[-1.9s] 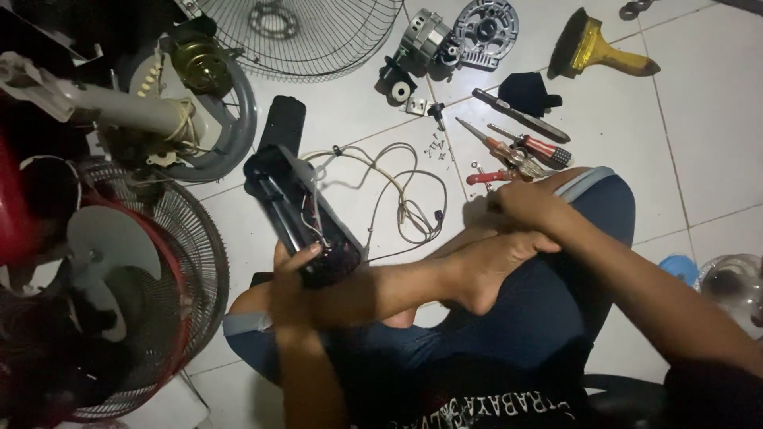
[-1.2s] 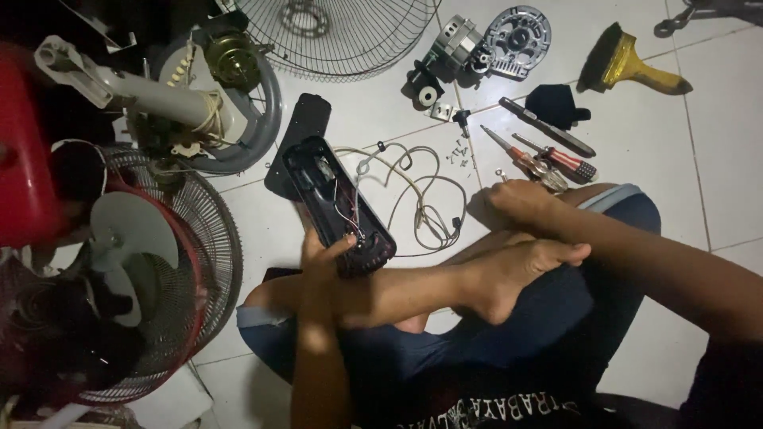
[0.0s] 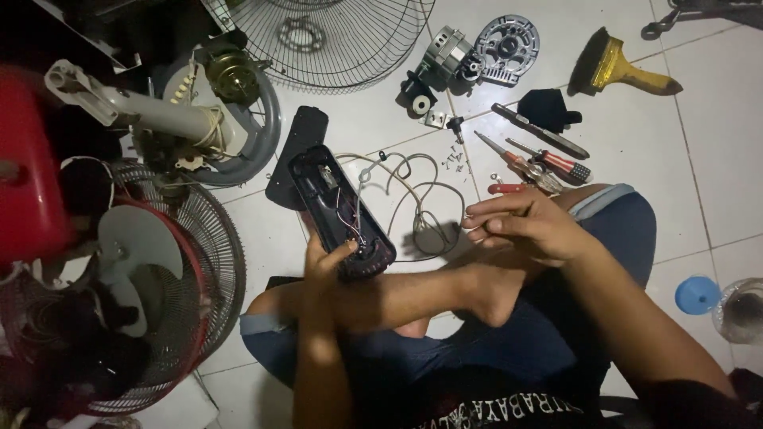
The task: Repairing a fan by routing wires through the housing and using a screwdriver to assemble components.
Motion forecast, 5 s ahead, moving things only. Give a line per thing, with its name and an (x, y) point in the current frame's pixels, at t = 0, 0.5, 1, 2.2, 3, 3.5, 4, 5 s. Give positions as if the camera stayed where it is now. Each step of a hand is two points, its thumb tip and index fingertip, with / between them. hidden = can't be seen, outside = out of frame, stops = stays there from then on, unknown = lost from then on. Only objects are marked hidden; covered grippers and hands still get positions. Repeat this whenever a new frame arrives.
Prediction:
black plastic fan switch housing with wires: (341, 212) (343, 212) (336, 213) (342, 214) (336, 212) (329, 213) (331, 213) (319, 220)
left hand: (356, 248)/(340, 221) (360, 247)/(342, 216) (357, 246)/(338, 218) (360, 245)/(340, 221) (357, 245)/(337, 222) (353, 243)/(329, 216) (355, 245)/(335, 218) (342, 247)/(319, 226)
right hand: (490, 223)/(472, 208) (489, 216)/(473, 199) (487, 180)/(485, 168) (486, 191)/(468, 175) (492, 180)/(486, 163) (467, 158)/(459, 144) (459, 157)/(456, 150) (475, 254)/(466, 254)

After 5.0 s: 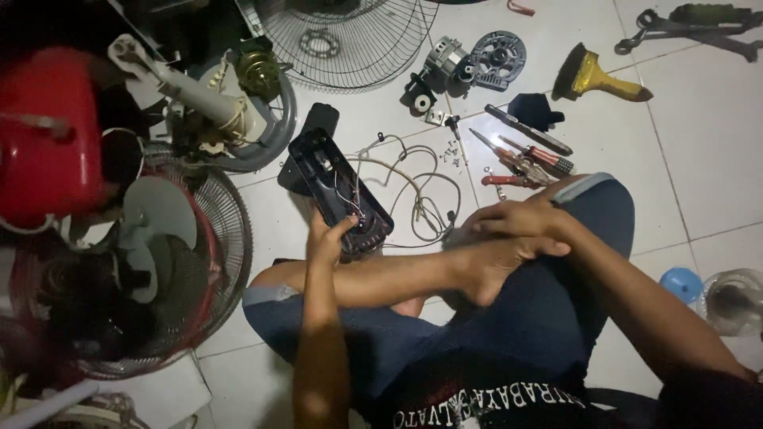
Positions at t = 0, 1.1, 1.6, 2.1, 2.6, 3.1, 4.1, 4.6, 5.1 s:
black plastic fan switch housing with wires: (340, 194) (299, 190) (383, 187) (386, 194) (390, 191) (378, 190) (363, 189) (364, 186) (370, 188)
left hand: (359, 219)/(339, 201) (340, 231)/(313, 207) (400, 225)/(381, 199) (398, 233)/(383, 208) (397, 229)/(382, 206) (385, 223)/(375, 210) (386, 209)/(369, 200) stops
right hand: (480, 225)/(471, 229) (485, 249)/(485, 238) (420, 228)/(418, 218) (413, 226)/(404, 209) (408, 220)/(402, 204) (394, 209)/(387, 198) (444, 251)/(454, 254) (461, 215)/(475, 224) (462, 154)/(456, 148)

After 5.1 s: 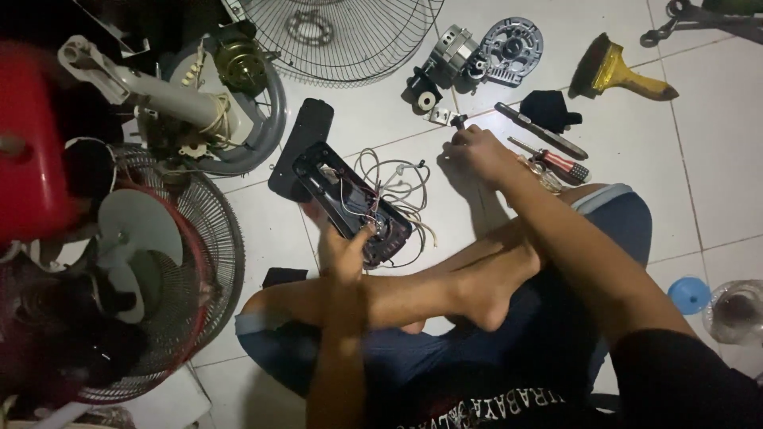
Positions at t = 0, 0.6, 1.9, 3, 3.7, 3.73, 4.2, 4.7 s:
right hand: (453, 160)/(446, 153) (453, 159)/(446, 155) (456, 159)/(460, 160) (461, 156)/(456, 148) (455, 163)/(445, 158) stops

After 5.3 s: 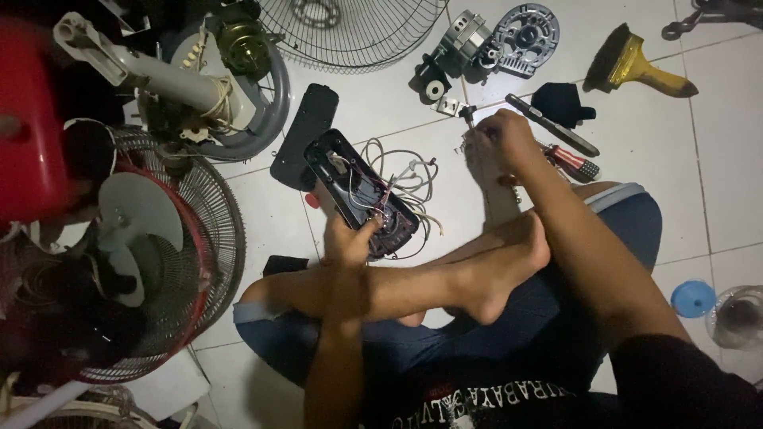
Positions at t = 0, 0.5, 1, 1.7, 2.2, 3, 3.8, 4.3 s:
right hand: (488, 147)/(474, 135) (471, 164)/(470, 150) (500, 138)/(495, 130) (495, 162)/(492, 154) (506, 175)/(498, 154) (505, 168)/(497, 154) stops

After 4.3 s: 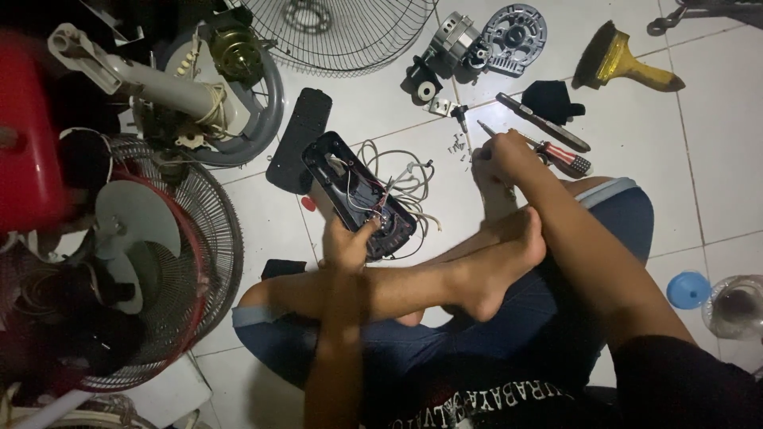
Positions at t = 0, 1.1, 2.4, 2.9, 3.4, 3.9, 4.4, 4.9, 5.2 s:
right hand: (494, 168)/(485, 158) (499, 172)/(477, 147) (495, 180)/(469, 150) (473, 166)/(466, 150) (484, 157)/(467, 149) (477, 158)/(470, 147) (494, 166)/(487, 160) (463, 261)/(457, 245) (450, 291)/(450, 267)

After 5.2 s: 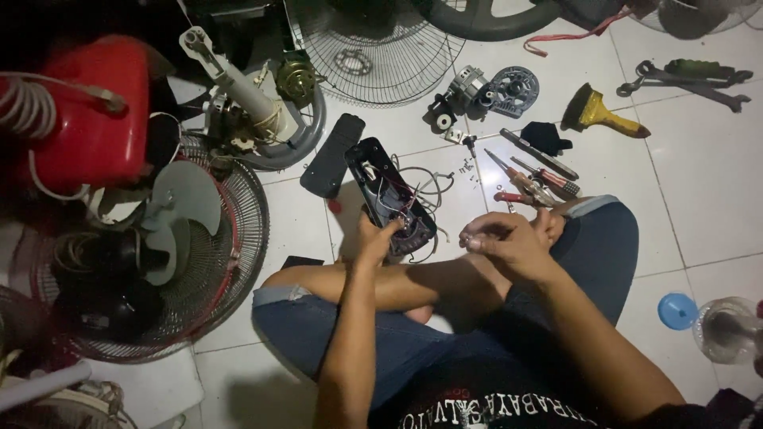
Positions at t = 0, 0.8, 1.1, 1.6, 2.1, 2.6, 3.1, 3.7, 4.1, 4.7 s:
small metal screw: (465, 237) (460, 202) (459, 193) hidden hidden hidden hidden hidden hidden hidden
right hand: (466, 247)/(465, 231) (467, 204)/(464, 205) (461, 200)/(460, 194) (409, 218)/(406, 215) (417, 213)/(415, 211) (422, 214)/(421, 211) (417, 224)/(418, 210) (416, 219)/(415, 205) (416, 225)/(416, 205) (477, 174)/(474, 165)

